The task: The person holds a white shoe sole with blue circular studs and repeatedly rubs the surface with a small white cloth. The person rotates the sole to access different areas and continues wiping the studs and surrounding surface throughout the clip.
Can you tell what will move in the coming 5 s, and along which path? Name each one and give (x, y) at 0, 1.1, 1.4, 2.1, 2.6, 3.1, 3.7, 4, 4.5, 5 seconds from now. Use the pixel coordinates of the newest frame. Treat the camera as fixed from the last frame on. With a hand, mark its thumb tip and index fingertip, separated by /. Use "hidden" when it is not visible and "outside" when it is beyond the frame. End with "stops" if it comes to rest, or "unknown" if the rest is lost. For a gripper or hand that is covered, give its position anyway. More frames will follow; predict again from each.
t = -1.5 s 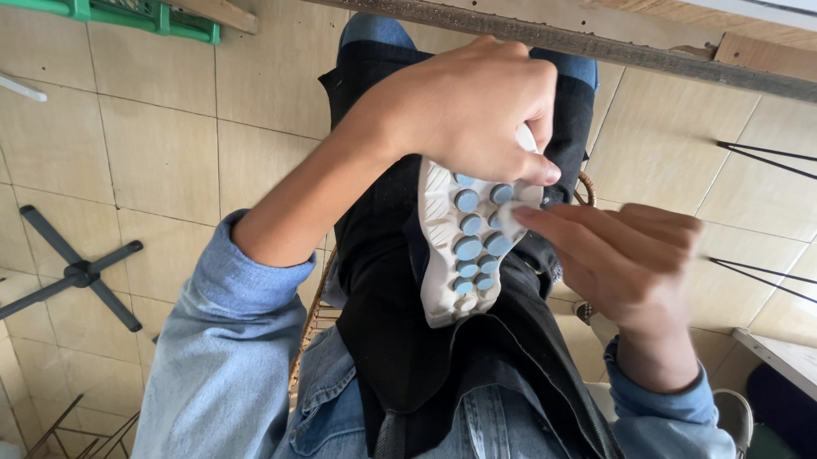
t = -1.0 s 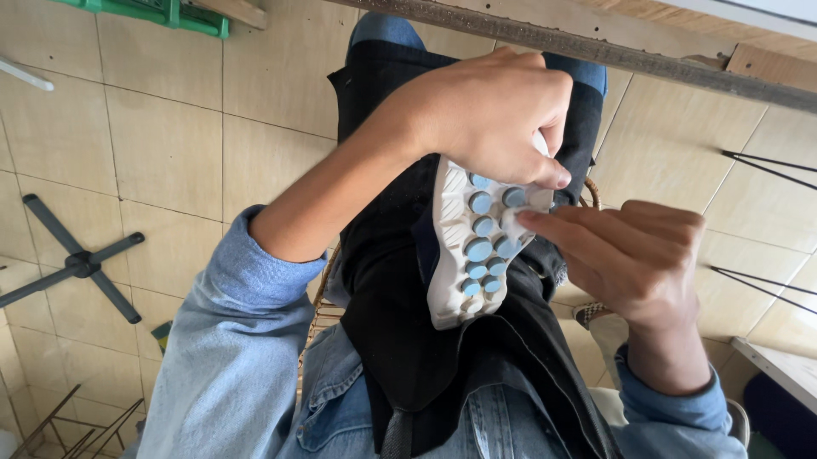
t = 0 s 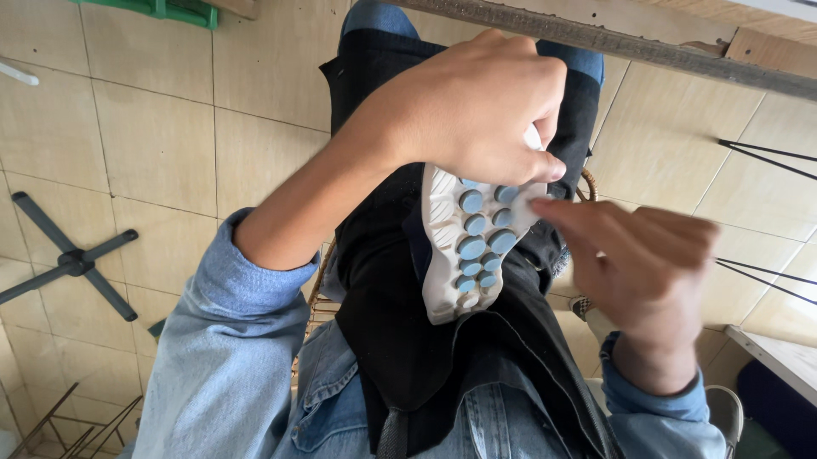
shoe with white sole and blue studs: (476, 219) (475, 222) (474, 223) (485, 209) stops
small white cloth: (525, 209) (520, 221) (532, 224) (567, 212) (501, 210) (501, 213) (548, 204) (506, 210) (497, 213) (498, 205)
left hand: (550, 171)/(481, 144) (554, 174)/(504, 168) (556, 176)/(496, 175) (596, 98)/(580, 137) (576, 79)/(557, 149) (586, 84)/(559, 156) (585, 98)/(558, 158) (575, 98)/(555, 151) (570, 97)/(562, 156) (578, 96)/(568, 152)
right hand: (554, 208)/(541, 214) (545, 226)/(535, 227) (580, 215)/(561, 222) (614, 206)/(594, 205) (519, 213)/(520, 212) (522, 206)/(514, 211) (598, 197)/(579, 210) (539, 212)/(524, 214) (514, 218)/(509, 213) (517, 208)/(511, 204)

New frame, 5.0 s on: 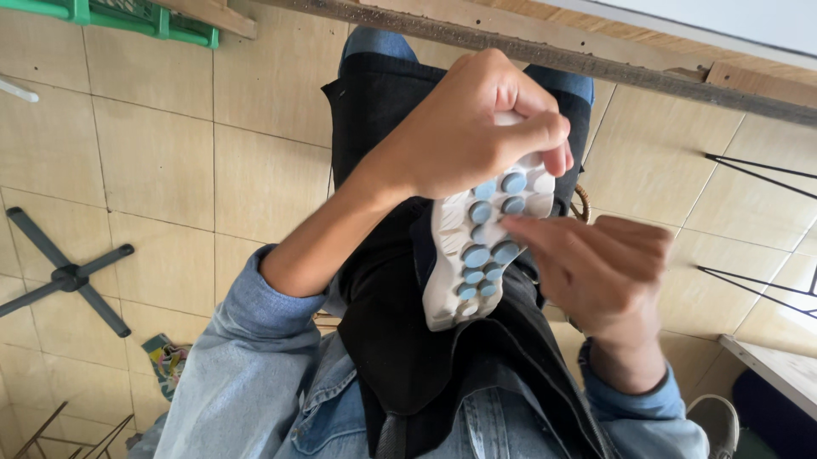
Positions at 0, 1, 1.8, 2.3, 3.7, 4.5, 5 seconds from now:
left hand: (566, 132)/(558, 180) (558, 130)/(551, 177) (568, 121)/(560, 173) (578, 113)/(570, 165) (572, 109)/(560, 167) (561, 111)/(549, 169) (557, 113)/(547, 170)
right hand: (513, 229)/(507, 226) (517, 239)/(512, 238) (521, 236)/(516, 233) (534, 218)/(521, 221) (516, 221)/(513, 221) (506, 229)/(502, 222) (508, 220)/(506, 213)

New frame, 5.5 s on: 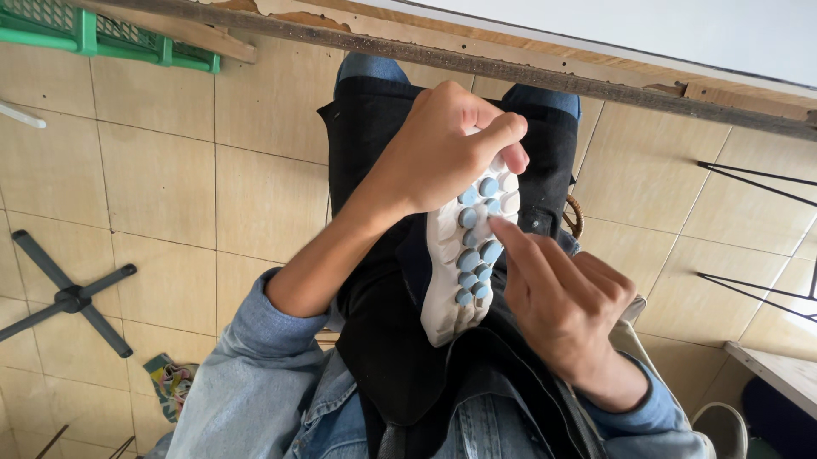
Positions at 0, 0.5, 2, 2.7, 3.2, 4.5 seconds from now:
small white cloth: (484, 228) (584, 209) (563, 169) (565, 177) (481, 222) (533, 216)
left hand: (524, 123)/(521, 178) (562, 237)/(579, 197) (567, 184)/(580, 167) (569, 190)/(571, 174) (548, 116)/(534, 160) (560, 136)/(541, 170)
right hand: (505, 227)/(494, 227) (583, 220)/(586, 208) (580, 166)/(595, 170) (587, 175)/(586, 183) (499, 218)/(485, 221) (568, 219)/(550, 226)

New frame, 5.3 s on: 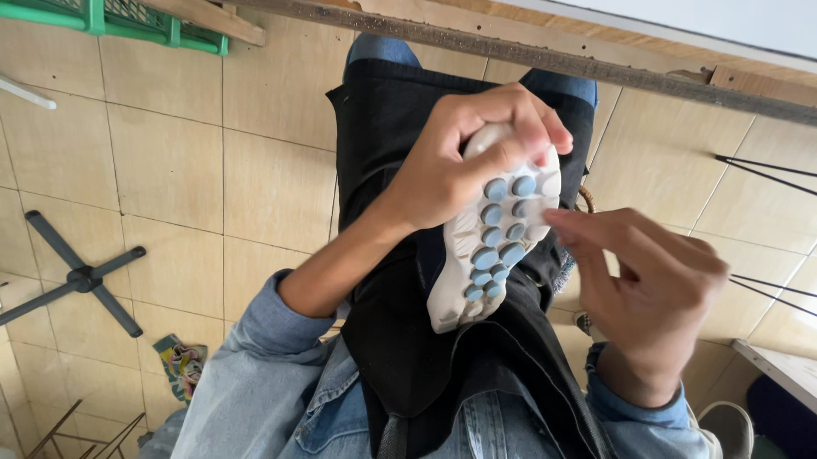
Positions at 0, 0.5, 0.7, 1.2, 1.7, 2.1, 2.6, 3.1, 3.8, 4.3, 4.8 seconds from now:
small white cloth: (537, 214) (482, 236) (516, 224) (541, 218) (518, 213) (488, 232) (496, 214) (505, 220) (527, 222) (500, 227) (506, 231)
left hand: (538, 141)/(540, 163) (483, 98)/(491, 161) (490, 102)/(494, 165) (517, 107)/(504, 162) (501, 107)/(493, 163) (498, 105)/(488, 161) (528, 108)/(556, 138) (504, 94)/(494, 151) (492, 88)/(494, 149) (504, 96)/(500, 153) (522, 99)/(509, 157)
right hand: (574, 219)/(555, 221) (515, 244)/(496, 246) (546, 233)/(535, 234) (580, 219)/(565, 224) (548, 216)/(540, 210) (509, 242)/(506, 232) (522, 227)/(515, 221) (546, 218)/(531, 223) (565, 217)/(557, 224) (542, 219)/(520, 231) (557, 207)/(519, 229)

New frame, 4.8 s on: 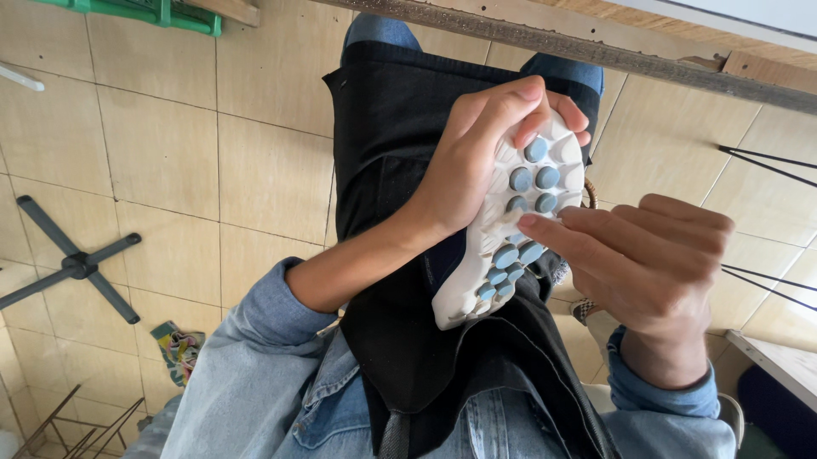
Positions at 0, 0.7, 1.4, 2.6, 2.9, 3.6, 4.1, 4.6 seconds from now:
shoe with white sole and blue studs: (516, 221) (511, 221) (502, 224) (502, 222) (501, 222) (491, 221) (482, 219) (495, 216)
small white cloth: (512, 226) (512, 221) (602, 188) (615, 156) (597, 140) (586, 175) (569, 190) (495, 227)
left hand: (535, 88)/(517, 150) (530, 89)/(513, 149) (588, 139)/(533, 167) (592, 208)/(600, 155) (603, 168)/(609, 139) (593, 185)/(593, 171) (581, 209)/(585, 184) (533, 70)/(542, 143)
right hand: (565, 203)/(525, 224) (541, 211)/(535, 217) (613, 198)/(618, 195) (626, 173)/(637, 179) (600, 189)/(621, 160) (605, 170)/(602, 184) (578, 166)/(579, 181) (537, 215)/(508, 227)

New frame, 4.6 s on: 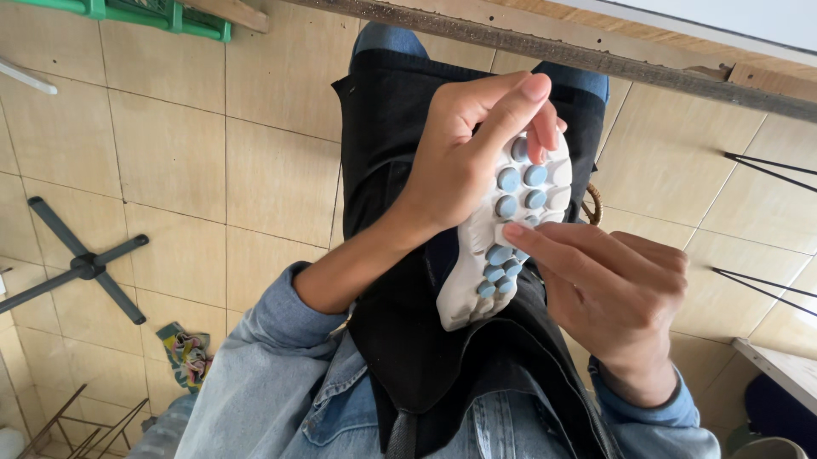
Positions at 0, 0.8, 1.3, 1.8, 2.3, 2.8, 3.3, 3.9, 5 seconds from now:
shoe with white sole and blue studs: (504, 224) (512, 229) (508, 223) (516, 227) (506, 228) (512, 240) (520, 238) (519, 230) (526, 231)
small white cloth: (503, 235) (510, 235) (506, 221) (559, 226) (510, 232) (517, 242) (527, 243) (521, 239) (543, 241)
left hand: (542, 85)/(550, 154) (538, 86)/(547, 152) (519, 78)/(526, 145) (539, 86)/(540, 158) (529, 87)/(536, 156) (553, 97)/(547, 174) (542, 89)/(534, 167) (529, 87)/(523, 158) (523, 91)/(525, 158)
right hand: (544, 223)/(516, 235) (536, 231)/(509, 242) (540, 221)/(512, 230) (599, 228)/(582, 228) (538, 238)/(516, 238) (554, 236)/(523, 241) (566, 246)/(549, 250) (566, 226)/(533, 239) (598, 234)/(564, 253)

